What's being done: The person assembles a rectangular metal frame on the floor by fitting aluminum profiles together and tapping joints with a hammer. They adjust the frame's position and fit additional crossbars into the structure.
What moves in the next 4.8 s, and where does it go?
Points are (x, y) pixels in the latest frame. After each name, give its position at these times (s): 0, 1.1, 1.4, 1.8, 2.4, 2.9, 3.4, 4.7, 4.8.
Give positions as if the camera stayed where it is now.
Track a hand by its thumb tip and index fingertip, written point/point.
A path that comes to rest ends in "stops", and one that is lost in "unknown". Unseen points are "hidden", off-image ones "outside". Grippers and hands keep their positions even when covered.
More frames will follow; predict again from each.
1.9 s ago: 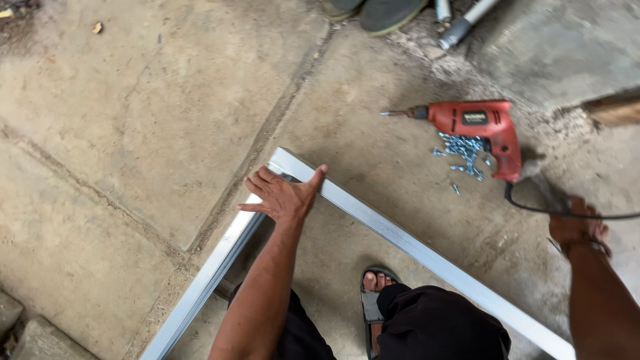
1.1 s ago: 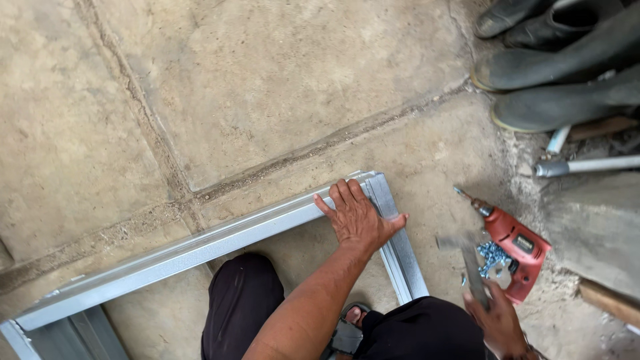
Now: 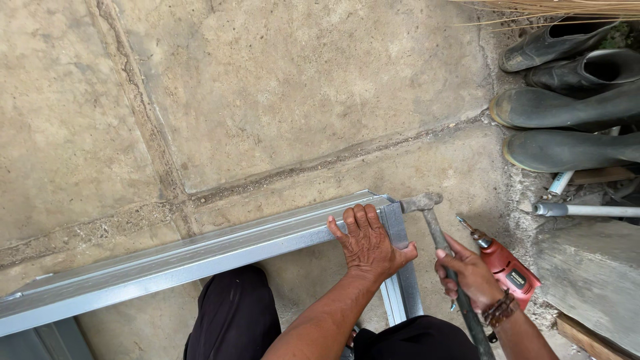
hammer with gray handle: (442, 250) (441, 240) (426, 244) (432, 246) (435, 249) (430, 256) (427, 256) (433, 238) (386, 242)
rectangular metal frame: (220, 252) (228, 253) (226, 254) (224, 256) (212, 259) (204, 261) (199, 259) (201, 247) (195, 256)
left hand: (414, 247)/(368, 206) (410, 248)/(368, 209) (406, 248)/(366, 210) (405, 245)/(367, 209) (405, 256)/(362, 208) (349, 230)/(342, 212) (348, 230)/(342, 214) outside/(57, 353) outside/(51, 336)
right hand: (438, 251)/(438, 229) (429, 240)/(432, 221) (420, 243)/(423, 223) (427, 247)/(432, 225) (422, 256)/(423, 233) (424, 256)/(415, 240) (417, 253)/(412, 236) (418, 261)/(434, 237) (381, 273)/(395, 239)

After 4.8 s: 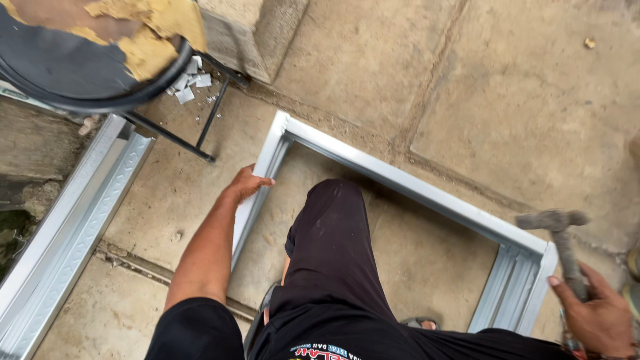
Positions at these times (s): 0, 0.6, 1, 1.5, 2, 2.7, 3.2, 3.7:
hammer with gray handle: (568, 262) (408, 168) (348, 103) (310, 95) (307, 90) (319, 83) (324, 92) (399, 177)
rectangular metal frame: (410, 185) (389, 172) (380, 162) (367, 161) (372, 163) (375, 163) (378, 165) (395, 179)
left hand: (279, 181)/(269, 164) (310, 145)/(270, 143) (314, 149)/(277, 149) (317, 150)/(283, 153) (319, 147)/(287, 154) (320, 149)/(289, 155) (321, 148)/(288, 153) (314, 155)/(281, 153)
right hand: (552, 279)/(570, 267) (400, 182)/(412, 168) (341, 94)/(327, 86) (293, 86)/(282, 98) (278, 92)/(290, 91) (300, 79)/(300, 83) (307, 79)/(303, 92) (386, 184)/(392, 180)

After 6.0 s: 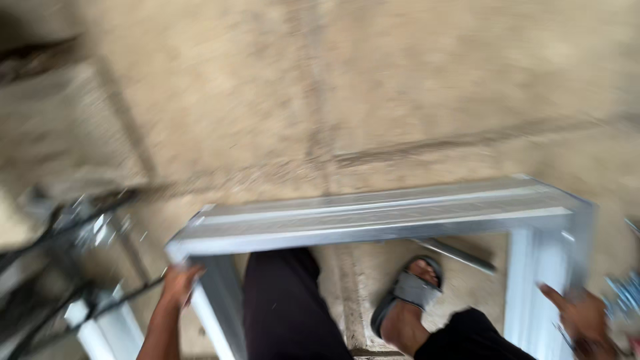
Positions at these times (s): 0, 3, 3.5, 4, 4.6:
rectangular metal frame: (380, 220) (373, 250) stops
right hand: (542, 286)/(529, 265) outside outside outside outside

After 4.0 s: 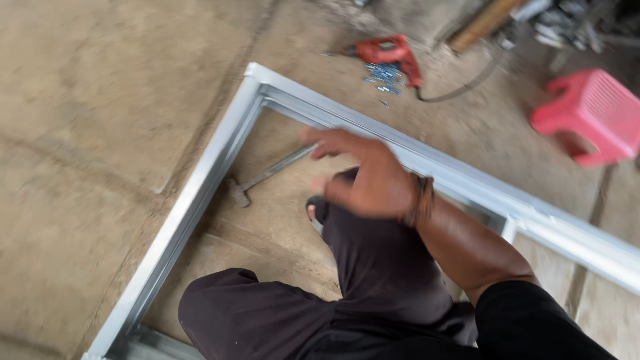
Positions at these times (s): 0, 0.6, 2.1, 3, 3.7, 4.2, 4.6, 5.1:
right hand: (326, 188)/(316, 149) (306, 283)/(294, 259) outside outside outside outside outside outside

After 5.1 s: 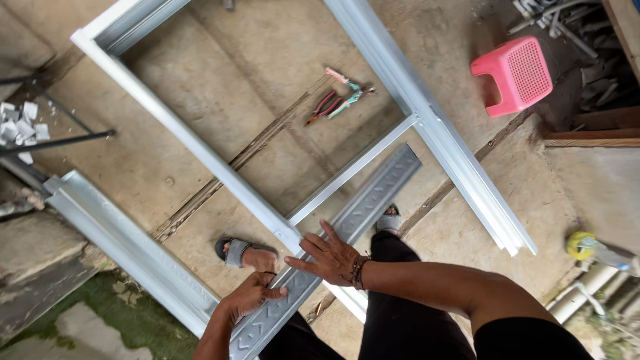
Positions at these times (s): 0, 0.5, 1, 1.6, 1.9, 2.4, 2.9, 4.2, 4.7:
rectangular metal frame: (300, 130) (300, 130) (300, 130) (300, 130) (300, 130) (300, 130) (349, 162) stops
loose metal crossbar profile: (322, 255) (441, 237) (446, 205) (397, 137) (366, 136) (368, 128) (373, 143) (370, 153) (358, 142)
left hand: (289, 288)/(283, 295) (418, 268)/(396, 234) (386, 237)/(382, 223) (353, 247)/(320, 251) (330, 233)/(291, 245) (322, 240)/(278, 241) (306, 244)/(282, 243) stops
right hand: (313, 259)/(282, 257) (477, 238)/(447, 212) (468, 209)/(435, 193) (409, 139)/(382, 142) (384, 130)/(358, 136) (371, 137)/(349, 145) (392, 146)/(371, 139) (384, 157)/(362, 154) (373, 143)/(350, 146)

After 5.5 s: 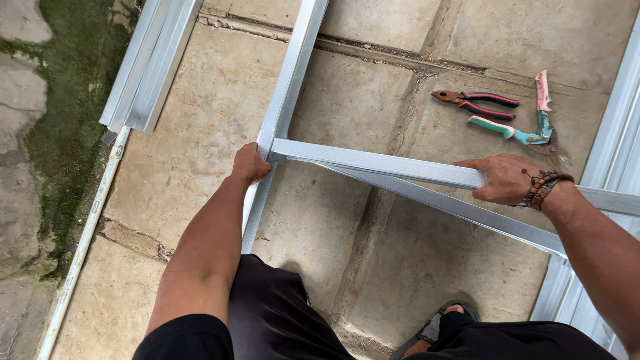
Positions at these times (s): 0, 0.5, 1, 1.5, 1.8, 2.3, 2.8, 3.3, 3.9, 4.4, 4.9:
rectangular metal frame: (420, 185) (414, 184) (413, 185) (407, 176) (396, 188) (409, 182) (414, 185) (409, 185) (403, 184) (397, 176) (410, 179)
loose metal crossbar profile: (465, 178) (459, 179) (456, 176) (469, 180) (443, 199) (379, 170) (368, 158) (386, 182) (419, 197) (440, 204) (441, 207)
left hand: (268, 163)/(262, 148) (264, 162)/(257, 150) (267, 163)/(259, 149) (272, 160)/(261, 146) (267, 162)/(261, 152) (259, 164)/(251, 167) (260, 162)/(252, 164) (268, 162)/(259, 158) (262, 159)/(260, 148) stops
right hand: (479, 194)/(453, 165) (478, 195)/(453, 167) (434, 188)/(425, 159) (432, 170)/(427, 163) (425, 189)/(425, 176) (384, 164)/(389, 162) (377, 156)/(381, 152) (377, 175)/(377, 165) (398, 183)/(396, 174) (421, 196)/(418, 186) (414, 196)/(412, 188)

